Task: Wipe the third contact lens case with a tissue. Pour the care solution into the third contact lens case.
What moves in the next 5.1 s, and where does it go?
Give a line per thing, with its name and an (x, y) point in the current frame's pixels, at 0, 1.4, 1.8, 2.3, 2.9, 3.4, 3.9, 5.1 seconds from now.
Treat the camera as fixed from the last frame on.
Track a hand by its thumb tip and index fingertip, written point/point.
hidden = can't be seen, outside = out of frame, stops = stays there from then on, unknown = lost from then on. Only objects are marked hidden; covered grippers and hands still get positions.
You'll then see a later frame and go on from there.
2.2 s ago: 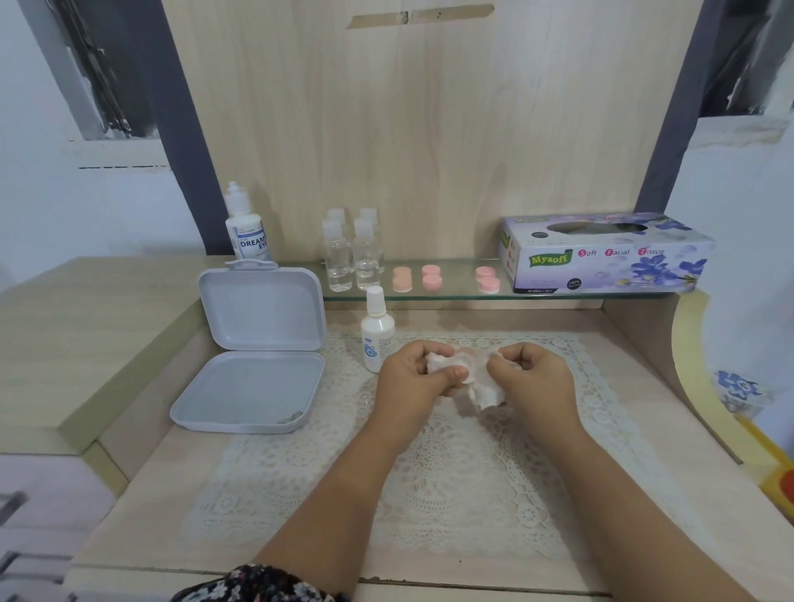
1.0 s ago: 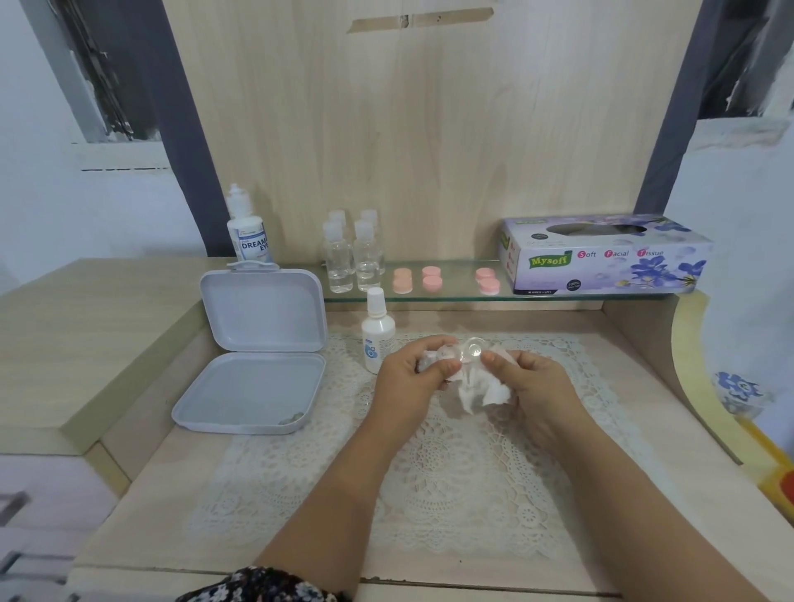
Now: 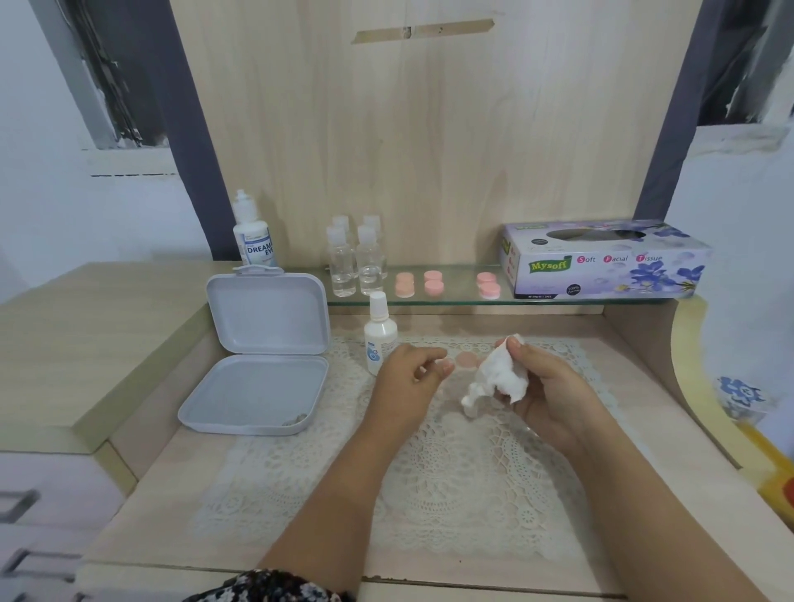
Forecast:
white tissue: (496, 377) (137, 493) outside outside hidden hidden hidden hidden
small white care solution bottle: (381, 341) (381, 341) (381, 341) (381, 341) (381, 341) (381, 341) (381, 341) (400, 355)
white bottle cap: (378, 303) (378, 303) (378, 303) (378, 303) (378, 303) (378, 303) (378, 303) (424, 344)
left hand: (452, 360)/(450, 353) (112, 515)/(114, 509) outside outside outside outside (300, 419)/(306, 429) (397, 371)/(398, 332)
right hand: (508, 342)/(498, 357) (142, 487)/(135, 471) outside outside outside (3, 588)/outside (314, 414)/(296, 405) (429, 333)/(430, 335)

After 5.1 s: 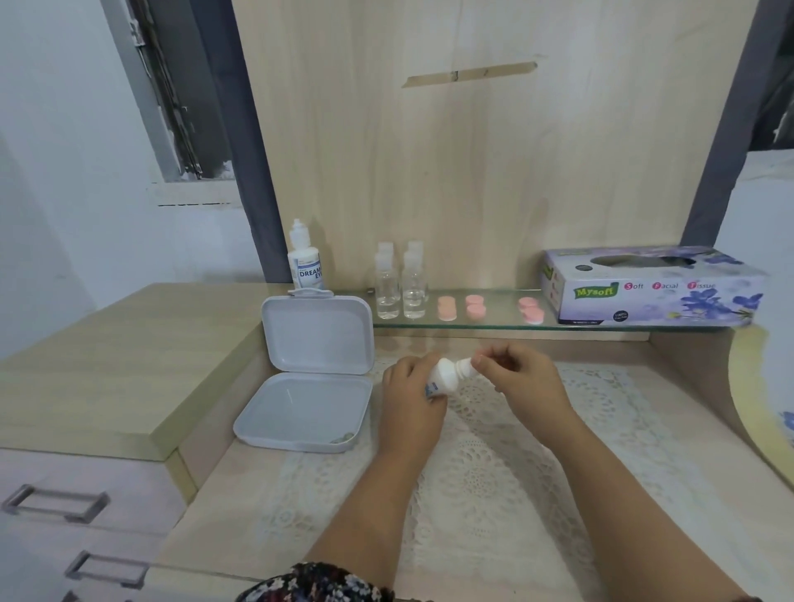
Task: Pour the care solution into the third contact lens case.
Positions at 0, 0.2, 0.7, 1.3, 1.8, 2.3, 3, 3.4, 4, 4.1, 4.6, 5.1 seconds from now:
clear contact lens case: hidden hidden hidden hidden hidden (492, 416) (498, 384) (494, 378) stops
small white care solution bottle: (442, 377) (440, 377) (444, 378) (444, 376) (436, 373) (428, 352) (422, 348) (411, 347) stops
white bottle cap: (468, 367) (473, 365) (480, 366) (480, 363) (492, 382) (486, 380) (486, 380) hidden hidden hidden hidden hidden
left hand: (440, 393)/(440, 354) (436, 393)/(438, 354) (438, 393)/(444, 354) (440, 390)/(444, 351) (437, 388)/(433, 348) (449, 359)/(430, 334) (420, 355)/(408, 355) (400, 331)/(416, 341) (429, 343)/(421, 342) (434, 342)/(419, 341) (424, 339)/(414, 338) (431, 339)/(413, 338)
right hand: (473, 357)/(474, 358) (487, 353)/(481, 352) (495, 347)/(483, 346) (481, 365)/(483, 345) (490, 384)/(481, 380) (505, 416)/(511, 396) (487, 390)/(489, 379) (487, 383)/(488, 375) (485, 387)/(485, 378) stops

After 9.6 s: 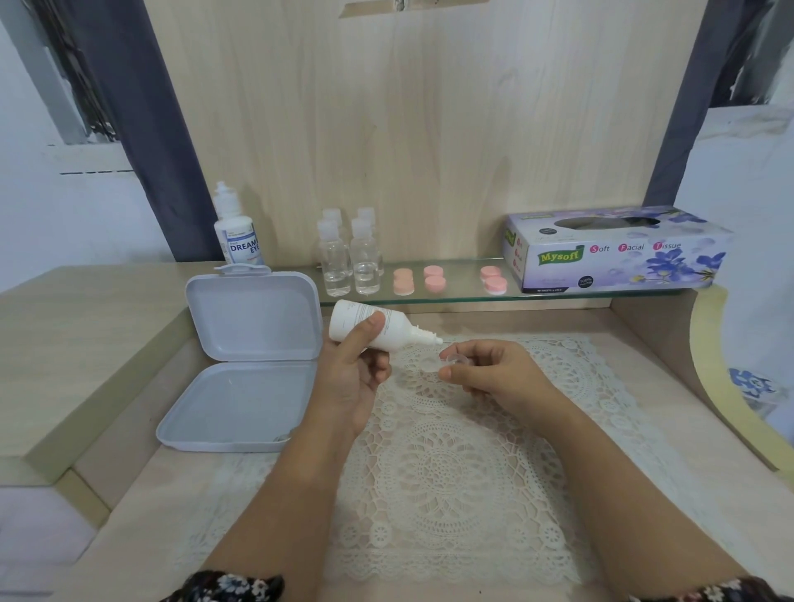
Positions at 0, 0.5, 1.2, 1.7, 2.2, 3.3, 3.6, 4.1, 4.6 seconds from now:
left hand: (385, 318)/(380, 317) (402, 322)/(390, 317) (402, 324)/(388, 319) (400, 322)/(386, 319) (404, 323)/(389, 317) (399, 318)/(386, 317) (398, 324)/(388, 321) stops

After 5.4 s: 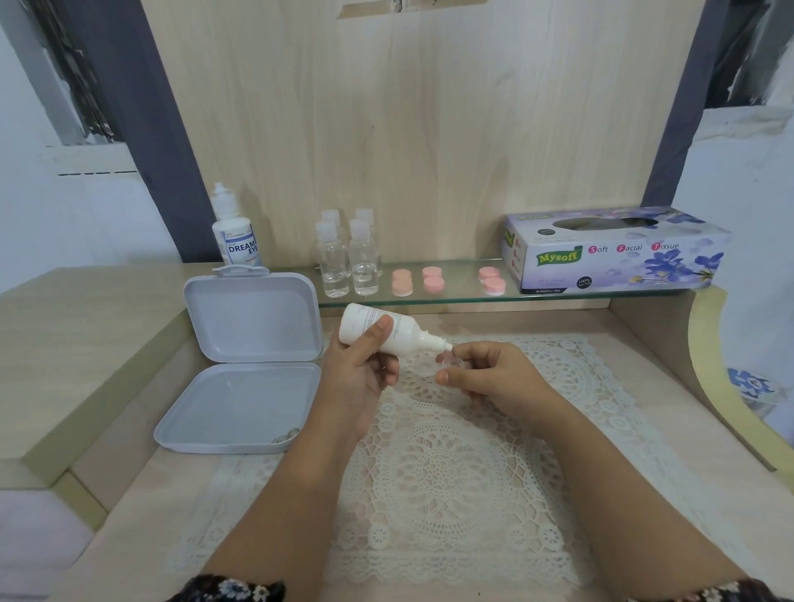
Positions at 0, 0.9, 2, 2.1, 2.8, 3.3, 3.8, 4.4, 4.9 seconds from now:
clear contact lens case: (443, 364) (459, 392) stops
small white care solution bottle: (385, 331) (367, 328) (371, 331) (373, 333) (385, 336) (386, 336) (392, 334) stops
white bottle cap: hidden (447, 360) (467, 359) (470, 354) (452, 330) (453, 327) (450, 331) stops
left hand: (391, 319)/(386, 318) (363, 312)/(373, 319) (368, 315)/(378, 323) (370, 316)/(379, 323) (386, 320)/(384, 322) (386, 321)/(388, 322) (396, 323)/(392, 320) stops
right hand: (433, 380)/(436, 364) (454, 408)/(460, 391) (463, 359)/(452, 343) (469, 354)/(459, 340) (461, 341)/(455, 314) (461, 339)/(455, 314) (458, 329)/(452, 329) (460, 327)/(454, 333) (461, 326)/(456, 340)

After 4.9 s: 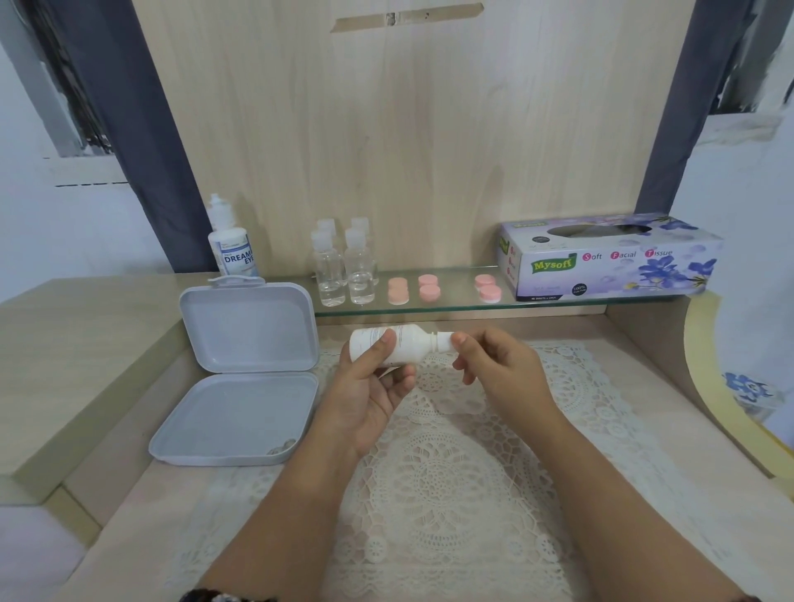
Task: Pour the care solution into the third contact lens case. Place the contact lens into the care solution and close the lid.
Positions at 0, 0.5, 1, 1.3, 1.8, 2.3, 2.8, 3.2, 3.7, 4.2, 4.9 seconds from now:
clear contact lens case: (454, 403) (454, 403) (454, 403) (454, 403) (454, 403) (454, 403) (456, 405) (461, 406) (466, 400) (464, 402) (471, 397)
small white care solution bottle: (392, 345) (389, 344) (390, 344) (392, 345) (417, 351) (377, 349) (374, 354) stops
white bottle cap: (445, 341) (446, 338) (447, 338) (449, 338) (463, 324) (376, 307) (372, 316) stops
left hand: (396, 333)/(393, 329) (392, 332)/(390, 328) (393, 333)/(389, 328) (395, 333)/(391, 328) (437, 374)/(417, 336) (404, 354)/(374, 332) (404, 364)/(373, 338) (403, 354)/(410, 339) (460, 378)/(480, 357) (443, 362)/(450, 358) (462, 390)/(462, 380)
right hand: (457, 334)/(452, 349) (451, 344)/(450, 331) (453, 341)/(448, 332) (455, 343)/(451, 329) (471, 330)/(467, 307) (474, 367)/(477, 361) (461, 419)/(466, 393) (469, 418)/(474, 397) stops

